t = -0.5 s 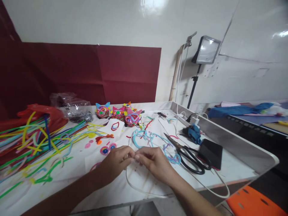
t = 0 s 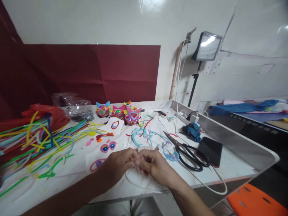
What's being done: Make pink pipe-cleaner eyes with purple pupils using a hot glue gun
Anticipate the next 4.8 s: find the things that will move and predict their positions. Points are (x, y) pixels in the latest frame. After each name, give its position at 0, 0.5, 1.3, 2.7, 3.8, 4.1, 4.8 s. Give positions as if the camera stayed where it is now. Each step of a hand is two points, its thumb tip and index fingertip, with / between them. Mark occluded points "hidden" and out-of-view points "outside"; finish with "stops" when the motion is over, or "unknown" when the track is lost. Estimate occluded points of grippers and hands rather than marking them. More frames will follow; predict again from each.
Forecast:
short light-blue pipe cleaner piece: hidden (131, 166) (130, 164) (125, 164) (125, 165) (126, 173) (128, 169)
left hand: (132, 160)/(135, 162) (126, 167)/(130, 173) (125, 168)/(129, 165) (120, 165)/(124, 163) (119, 165)/(122, 171) (122, 169)/(123, 178) (125, 169)/(129, 170)
right hand: (132, 162)/(137, 167) (133, 164)/(134, 172) (134, 164)/(129, 170) (127, 165)/(125, 170) (124, 167)/(122, 165) (126, 176)/(119, 171) (128, 174)/(127, 167)

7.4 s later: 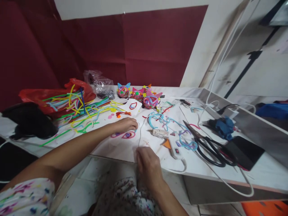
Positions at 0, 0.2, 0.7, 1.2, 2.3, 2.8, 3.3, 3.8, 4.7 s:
left hand: (135, 128)/(136, 131) (134, 129)/(134, 132) (133, 131)/(134, 135) (131, 132)/(135, 135) (127, 140)/(133, 135) (129, 133)/(133, 135) (131, 132)/(132, 135) (130, 132)/(131, 134) (129, 133)/(133, 135)
right hand: (140, 152)/(135, 156) (140, 152)/(135, 155) (139, 149)/(134, 152) (137, 140)/(135, 139) (134, 138)/(133, 138) (134, 138)/(133, 137) (135, 138)/(133, 135) (135, 138)/(133, 137) (135, 139)/(132, 138)

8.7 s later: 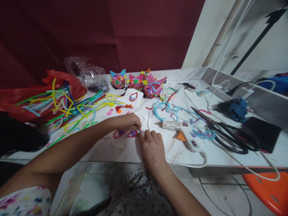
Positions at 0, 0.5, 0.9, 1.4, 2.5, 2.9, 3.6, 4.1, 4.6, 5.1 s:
left hand: (135, 127)/(138, 133) (135, 127)/(138, 132) (133, 127)/(134, 131) (133, 128)/(135, 132) (135, 131)/(130, 133) (136, 132)/(132, 132) stops
right hand: (141, 139)/(140, 137) (142, 140)/(140, 137) (143, 140)/(140, 137) (143, 140)/(140, 136) (143, 139)/(140, 137) (143, 138)/(140, 137) (181, 139)/(179, 137) (180, 138)/(185, 129) (182, 139)/(181, 135) (142, 136)/(139, 135)

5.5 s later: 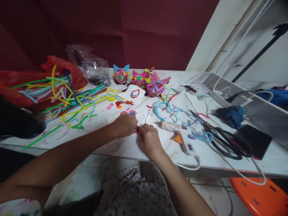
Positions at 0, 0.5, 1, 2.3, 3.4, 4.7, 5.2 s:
white hot glue gun with orange trigger: (181, 133) (181, 133) (181, 133) (184, 126) (173, 128) (176, 128) (180, 129)
large black scissors: (211, 128) (211, 128) (211, 128) (211, 128) (210, 124) (187, 105) (187, 105)
right hand: (140, 133)/(135, 131) (140, 133)/(135, 130) (139, 133)/(135, 130) (187, 137)/(187, 138) (220, 135)/(217, 126) (174, 137)/(181, 137) (179, 143)/(186, 142)

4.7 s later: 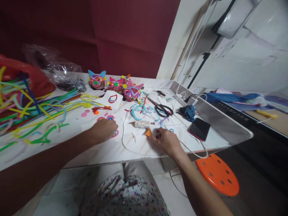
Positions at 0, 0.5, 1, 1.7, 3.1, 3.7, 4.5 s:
white hot glue gun with orange trigger: (152, 128) (153, 128) (146, 130) (141, 131) (138, 130) stops
right hand: (150, 136)/(155, 135) (151, 139)/(157, 138) (142, 140)/(147, 145) (135, 140)/(145, 144) (132, 137)/(142, 142) stops

